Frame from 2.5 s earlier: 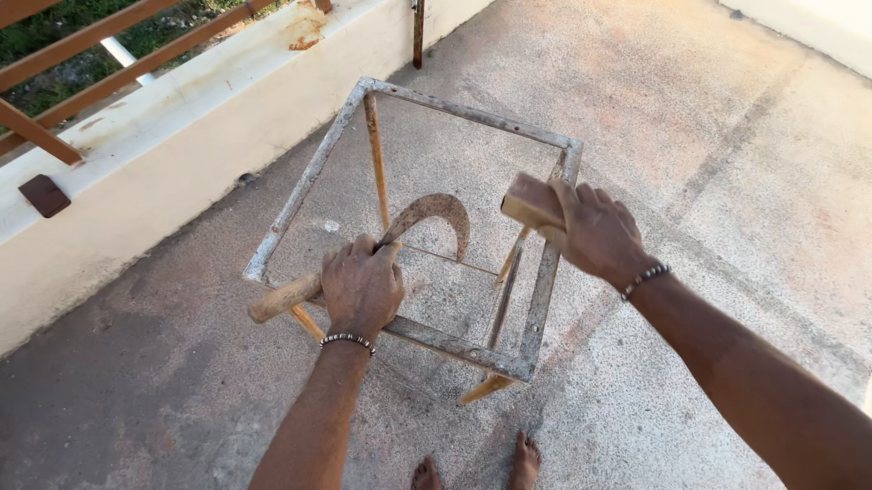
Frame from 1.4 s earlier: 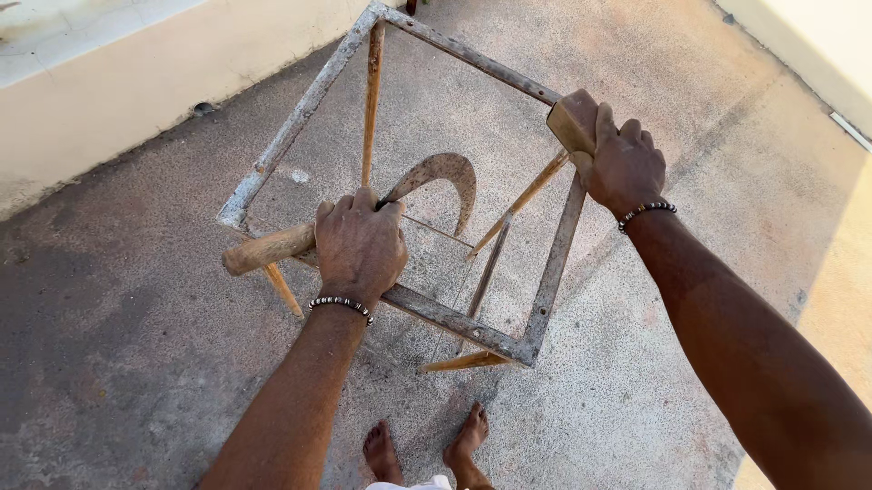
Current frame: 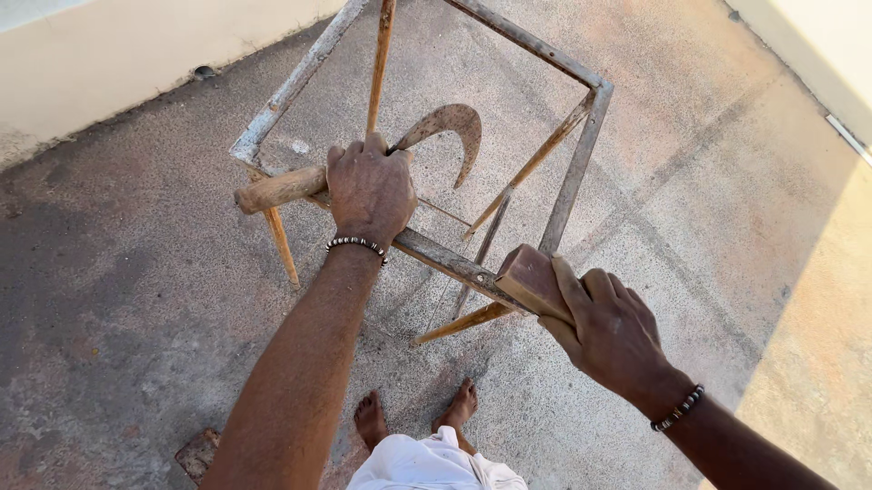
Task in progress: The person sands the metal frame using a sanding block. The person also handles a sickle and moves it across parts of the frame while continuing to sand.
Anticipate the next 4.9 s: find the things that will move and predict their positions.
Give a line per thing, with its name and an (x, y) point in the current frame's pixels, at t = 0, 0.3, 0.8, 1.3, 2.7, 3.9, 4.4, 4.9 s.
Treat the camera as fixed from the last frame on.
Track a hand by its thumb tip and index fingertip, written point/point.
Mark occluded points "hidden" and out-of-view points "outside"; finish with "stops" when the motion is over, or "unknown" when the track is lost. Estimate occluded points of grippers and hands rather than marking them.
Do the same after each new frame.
wooden sanding block: (537, 284) (586, 133) (636, 87) (611, 93) (559, 202) (359, 150) (291, 125) (340, 164)
sickle with wooden handle: (395, 147) (396, 148) (401, 148) (393, 149) (423, 123) (278, 27) (272, 29) (269, 28)
left hand: (400, 176)/(401, 164) (401, 177)/(406, 163) (406, 181)/(406, 165) (406, 179)/(406, 162) (434, 158)/(431, 140) (296, 39)/(298, 73) (288, 35)/(298, 88) (293, 39)/(299, 85)
right hand: (538, 321)/(559, 258) (577, 172)/(619, 119) (613, 117)/(668, 75) (601, 124)/(653, 72) (560, 232)/(591, 185) (357, 190)/(388, 132) (295, 165)/(320, 106) (334, 200)/(366, 146)

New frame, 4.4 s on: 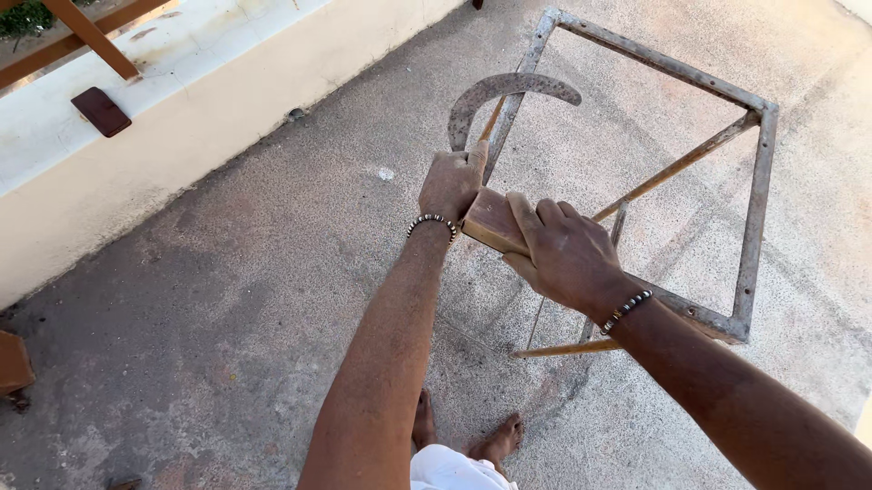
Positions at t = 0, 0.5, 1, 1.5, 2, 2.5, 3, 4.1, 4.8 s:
wooden sanding block: (500, 226) (544, 253) (590, 267) (644, 272) (597, 246) (587, 243) (536, 228) (548, 318) (557, 306)
sickle with wooden handle: (458, 139) (455, 138) (450, 130) (465, 128) (458, 124) (456, 126) (454, 131) (516, 226) (527, 203)
left hand: (477, 144)/(476, 181) (482, 147)/(475, 179) (477, 139)/(469, 163) (487, 136)/(474, 158) (489, 137)/(477, 164) (486, 137)/(474, 163) (487, 136)/(474, 161) (547, 299)/(556, 283) (540, 267)/(566, 268)
right hand: (509, 261)/(523, 206) (545, 287)/(564, 234) (590, 303)/(615, 241) (642, 301)/(666, 239) (597, 282)/(616, 223) (592, 281)/(607, 222) (543, 262)/(556, 202) (576, 325)/(580, 272) (622, 363)/(562, 346)

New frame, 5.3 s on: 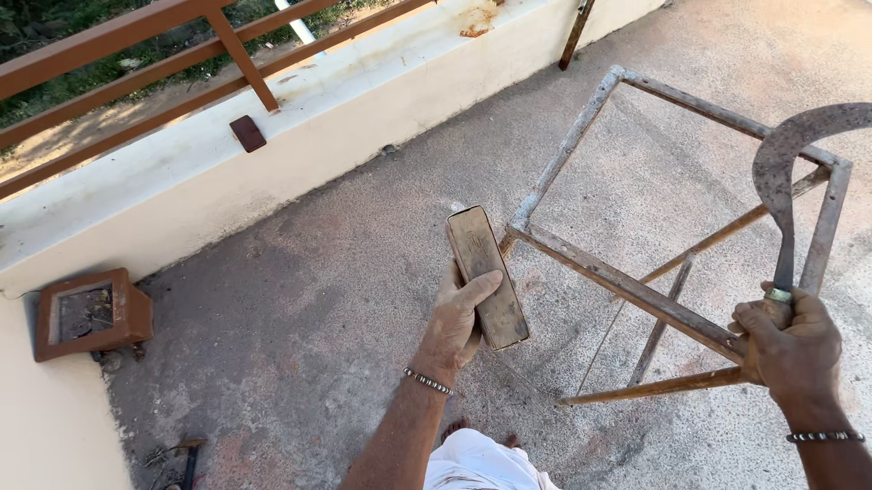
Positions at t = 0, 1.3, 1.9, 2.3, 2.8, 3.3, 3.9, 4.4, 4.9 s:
wooden sanding block: (486, 276) (515, 157) (546, 142) (573, 85) (537, 121) (483, 199) (498, 163) (522, 136) (538, 127)
sickle with wooden handle: (783, 231) (770, 266) (775, 258) (764, 257) (770, 268) (820, 305) (803, 295) (797, 317) (809, 268)
left hand: (495, 274)/(482, 249) (528, 152)/(525, 153) (556, 138)/(548, 145) (593, 74)/(578, 88) (548, 114)/(548, 129) (480, 190)/(482, 177) (498, 150)/(508, 146) (516, 145)/(504, 107) (528, 154)/(536, 95)
right hand: (746, 305)/(765, 292) (725, 326)/(773, 304) (724, 321)/(775, 296) (716, 323)/(766, 300) (717, 330)/(760, 311) (760, 357)/(758, 362) (765, 352)/(757, 359) (754, 344)/(759, 356) (749, 330)/(788, 307)

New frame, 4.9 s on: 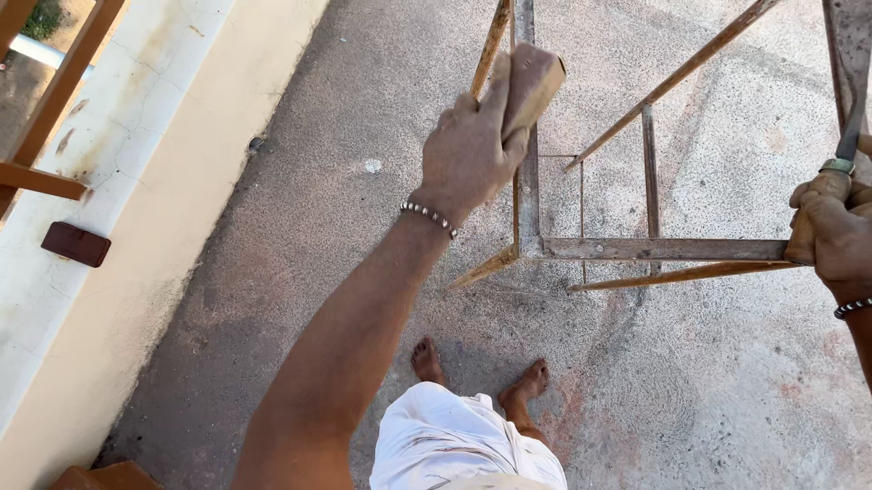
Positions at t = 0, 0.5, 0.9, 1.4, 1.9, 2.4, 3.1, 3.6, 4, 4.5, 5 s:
wooden sanding block: (526, 98) (549, 189) (555, 228) (542, 129) (565, 43) (547, 72) outside outside outside outside outside
sickle with wooden handle: (856, 109) (839, 125) (854, 115) (857, 110) outside outside (831, 150) (871, 162) outside (864, 189) (866, 176)
left hand: (526, 138)/(504, 56) (537, 227)/(544, 146) (530, 270)/(551, 192) (524, 174)/(539, 101) (549, 93)/(556, 7) (533, 117)/(544, 36) (547, 3)/outside outside (570, 2)/outside (591, 12)/outside (654, 15)/outside
right hand: (811, 200)/(842, 159) (804, 203)/(845, 160) (803, 196)/(845, 158) (802, 198)/(849, 157) (813, 204)/(862, 163) (810, 208)/(864, 164) (780, 234)/(840, 201) (762, 231)/(814, 220) (769, 249)/(824, 235) (756, 256)/(810, 243) (752, 234)/(822, 222)

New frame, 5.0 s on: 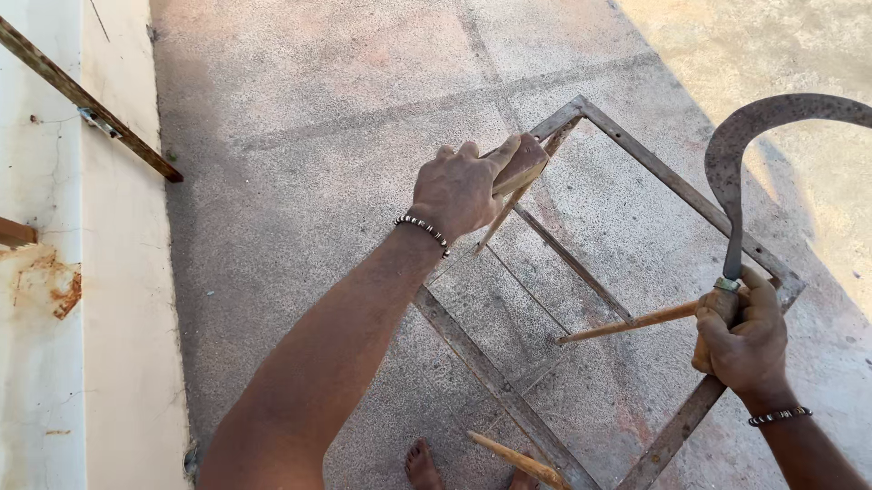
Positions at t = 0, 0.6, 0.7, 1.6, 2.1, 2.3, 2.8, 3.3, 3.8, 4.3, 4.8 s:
wooden sanding block: (515, 166) (552, 122) (568, 97) (606, 97) (676, 157) (645, 128) (653, 168) (425, 205) (462, 256) (509, 305) (487, 283)
sickle with wooden handle: (734, 225) (723, 212) (723, 208) (727, 195) (735, 191) (743, 192) (732, 198) (749, 203) (729, 256) (845, 258) (690, 363)
left hand: (500, 209)/(514, 142) (535, 160)/(548, 99) (549, 130)/(560, 71) (599, 131)/(615, 78) (638, 185)/(670, 127) (633, 173)/(652, 109) (621, 201)/(647, 142) (432, 247)/(418, 184) (454, 295)/(458, 227) (525, 314)/(476, 253) (503, 284)/(462, 246)
right hand: (709, 311)/(738, 269) (697, 306)/(728, 263) (694, 301)/(722, 260) (689, 282)/(722, 241) (689, 281)/(724, 240) (694, 281)/(723, 245) (690, 284)/(723, 244) (705, 280)/(729, 251) (698, 271)/(697, 291) (764, 336)/(809, 300) (710, 462)/(728, 421)

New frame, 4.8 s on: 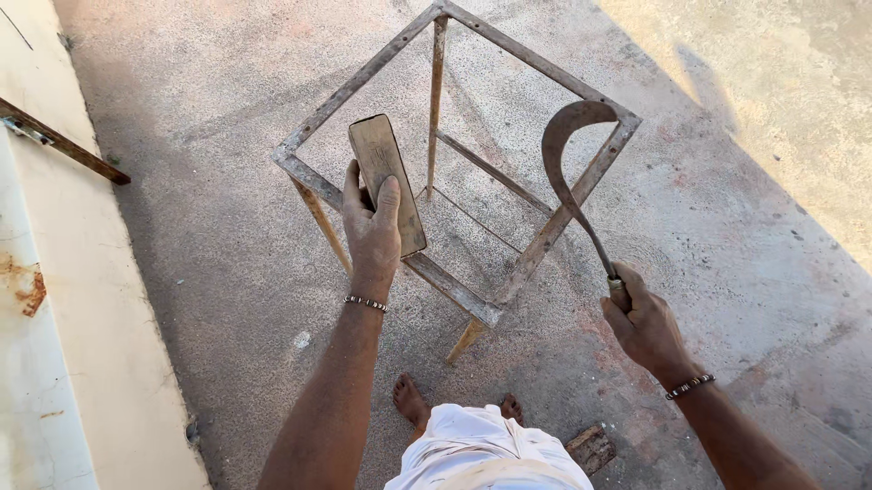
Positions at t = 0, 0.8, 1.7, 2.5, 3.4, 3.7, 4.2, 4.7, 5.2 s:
wooden sanding block: (387, 185) (396, 192) (335, 187) (404, 198) (387, 199) (379, 202) (360, 204) stops
sickle with wooden handle: (586, 226) (592, 244) (425, 284) (471, 194) (397, 35) (385, 83) (502, 36) (522, 52) (578, 88)
left hand: (395, 179)/(362, 159) (403, 190)/(379, 176) (337, 181)/(319, 152) (404, 198)/(397, 168) (390, 201)/(386, 171) (385, 204)/(381, 173) (365, 200)/(365, 170) (370, 199)/(365, 167) (367, 198)/(357, 166)
right hand: (611, 303)/(622, 266) (623, 321)/(614, 287) (430, 373)/(438, 330) (464, 309)/(482, 249) (418, 111)/(423, 91) (412, 128)/(420, 110) (486, 109)/(508, 72) (504, 125)/(529, 97) (549, 155)/(566, 133)

